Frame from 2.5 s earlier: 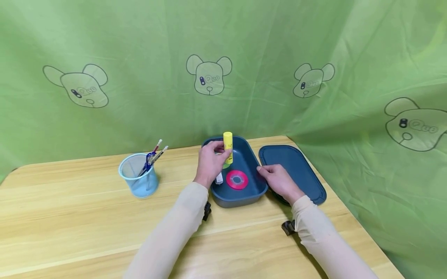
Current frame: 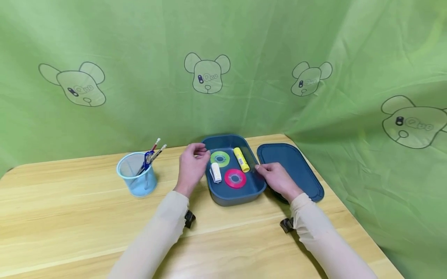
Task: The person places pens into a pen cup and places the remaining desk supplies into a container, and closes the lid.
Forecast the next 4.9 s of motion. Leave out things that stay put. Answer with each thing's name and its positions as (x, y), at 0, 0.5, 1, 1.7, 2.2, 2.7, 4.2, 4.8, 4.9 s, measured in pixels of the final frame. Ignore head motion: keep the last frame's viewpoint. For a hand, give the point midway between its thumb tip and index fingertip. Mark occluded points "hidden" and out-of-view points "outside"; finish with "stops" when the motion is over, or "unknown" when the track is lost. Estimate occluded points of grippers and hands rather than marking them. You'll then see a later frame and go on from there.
dark blue container lid: (290, 172) (290, 172) (290, 172) (290, 172) (290, 172) (289, 173) (292, 160) (277, 153) (275, 153)
left hand: (219, 149) (215, 161) (218, 165) stops
right hand: (265, 168) (265, 167) (265, 168) (291, 158) (321, 165) (323, 170) (326, 158) (314, 151) (311, 151)

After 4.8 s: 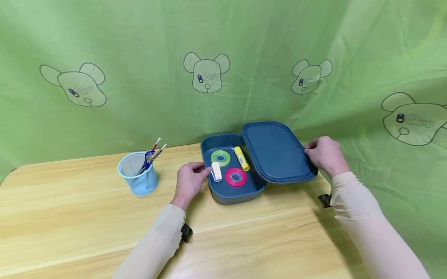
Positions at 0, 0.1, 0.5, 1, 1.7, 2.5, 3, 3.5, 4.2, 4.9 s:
dark blue container lid: (277, 152) (275, 152) (262, 151) (247, 152) (236, 156) (231, 139) (240, 128) (242, 152) (240, 156) hidden
left hand: (219, 165) (219, 165) (219, 165) (217, 159) (220, 154) (213, 142) (216, 139) (219, 147) (220, 155) unknown
right hand: (315, 150) (312, 149) (298, 148) (285, 148) (273, 151) (272, 142) (278, 132) (273, 137) (269, 140) unknown

